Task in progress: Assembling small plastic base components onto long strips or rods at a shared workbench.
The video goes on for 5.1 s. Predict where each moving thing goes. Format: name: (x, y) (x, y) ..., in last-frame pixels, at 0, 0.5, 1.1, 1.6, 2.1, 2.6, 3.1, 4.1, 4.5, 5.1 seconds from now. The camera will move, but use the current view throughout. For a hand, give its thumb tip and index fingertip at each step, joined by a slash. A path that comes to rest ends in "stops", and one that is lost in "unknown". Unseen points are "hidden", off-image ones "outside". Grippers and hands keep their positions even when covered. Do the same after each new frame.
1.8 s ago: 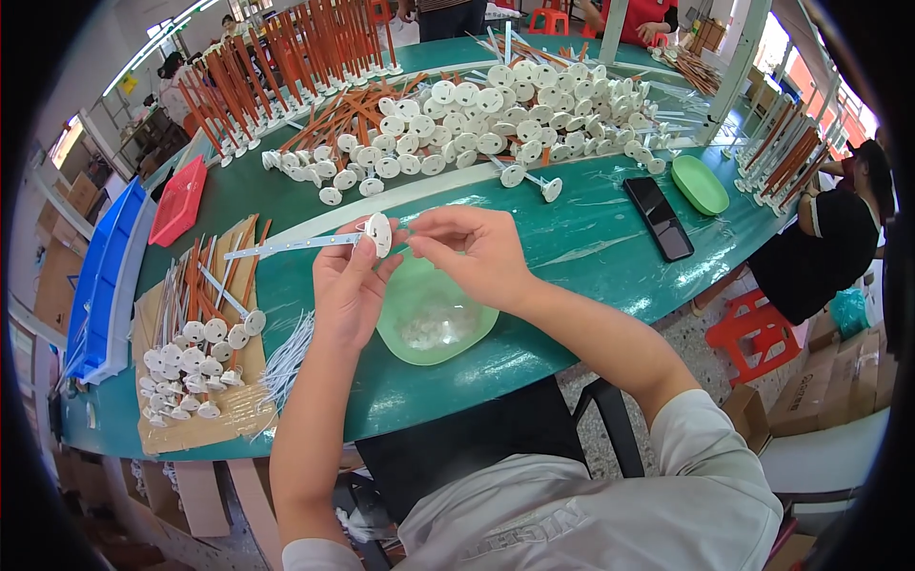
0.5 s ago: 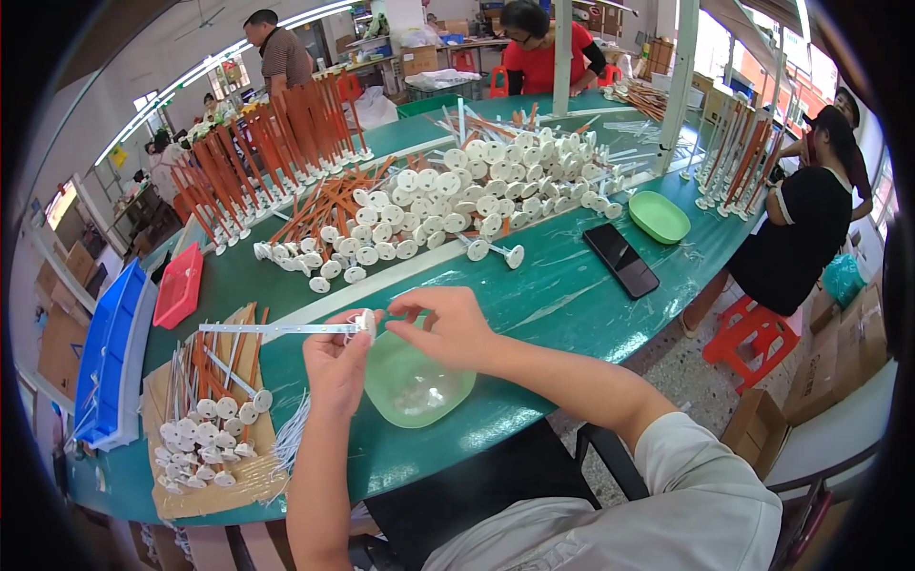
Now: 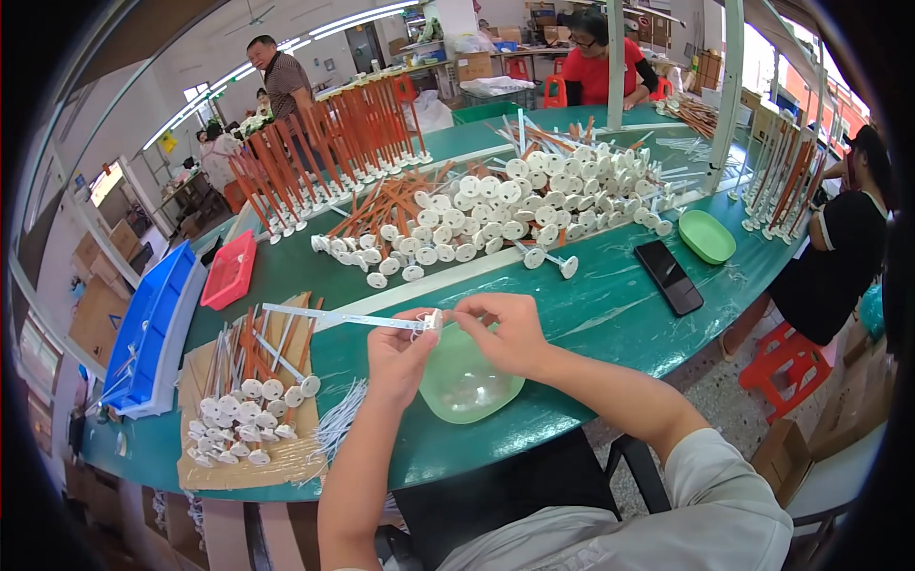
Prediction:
LED strip with round white base: (357, 318) (347, 320) (372, 318) (385, 323) (389, 317) (350, 288) (170, 331) hidden hidden hidden
LED strip with round white base: hidden hidden hidden hidden hidden hidden hidden hidden (411, 221) (412, 295)
left hand: (434, 334)/(433, 310) (427, 336)/(422, 311) (411, 335)/(418, 306) (410, 336)/(422, 308) (419, 333)/(428, 306) (435, 328)/(429, 303) (189, 397)/(177, 402) (423, 214)/(413, 214) (419, 246)/(416, 241) (410, 356)/(423, 338)
right hand: (460, 315)/(459, 310) (452, 317)/(451, 312) (458, 325)/(458, 321) (456, 336)/(458, 330) (456, 333)/(457, 328) (457, 340)/(455, 334) (448, 370)/(444, 367) (460, 383)/(457, 378) (456, 357)/(459, 351) (443, 367)/(440, 355)

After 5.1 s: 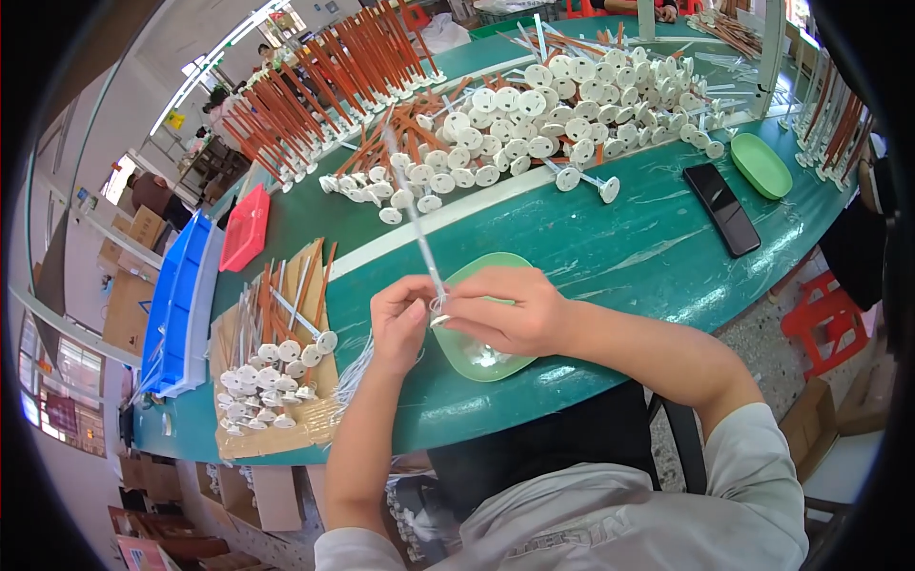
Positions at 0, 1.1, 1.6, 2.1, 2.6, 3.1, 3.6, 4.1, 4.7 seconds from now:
LED strip with round white base: (419, 236) (387, 230) (342, 227) (363, 223) (368, 248) (370, 262) (376, 288) (380, 286) (352, 291)
left hand: (422, 307)/(439, 282) (443, 304)/(449, 274) (439, 285)/(430, 260) (450, 289)/(445, 262) (413, 277)/(411, 253) (407, 285)/(408, 259) (413, 305)/(407, 264) (419, 306)/(416, 269) (436, 294)/(419, 275)
right hand: (460, 320)/(454, 308) (469, 294)/(466, 283) (507, 302)/(493, 294) (512, 308)/(505, 305) (473, 288)/(463, 277) (468, 283)/(458, 274) (463, 300)/(458, 293) (462, 304)/(456, 298) (468, 300)/(462, 289)

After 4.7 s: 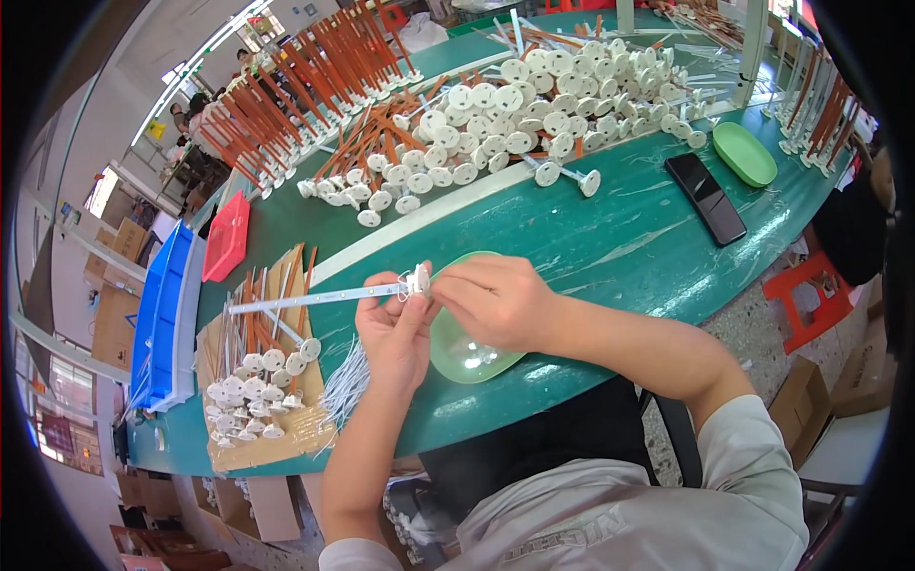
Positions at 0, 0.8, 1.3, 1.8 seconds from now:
LED strip with round white base: (333, 295) (207, 235) (180, 370) hidden
left hand: (419, 296)/(400, 277) (306, 269)/(290, 250) (214, 395)/(208, 396) (283, 220)/(274, 208)
right hand: (451, 301)/(444, 289) (456, 273)/(455, 269) (453, 308)/(452, 306) (451, 322)/(449, 318)

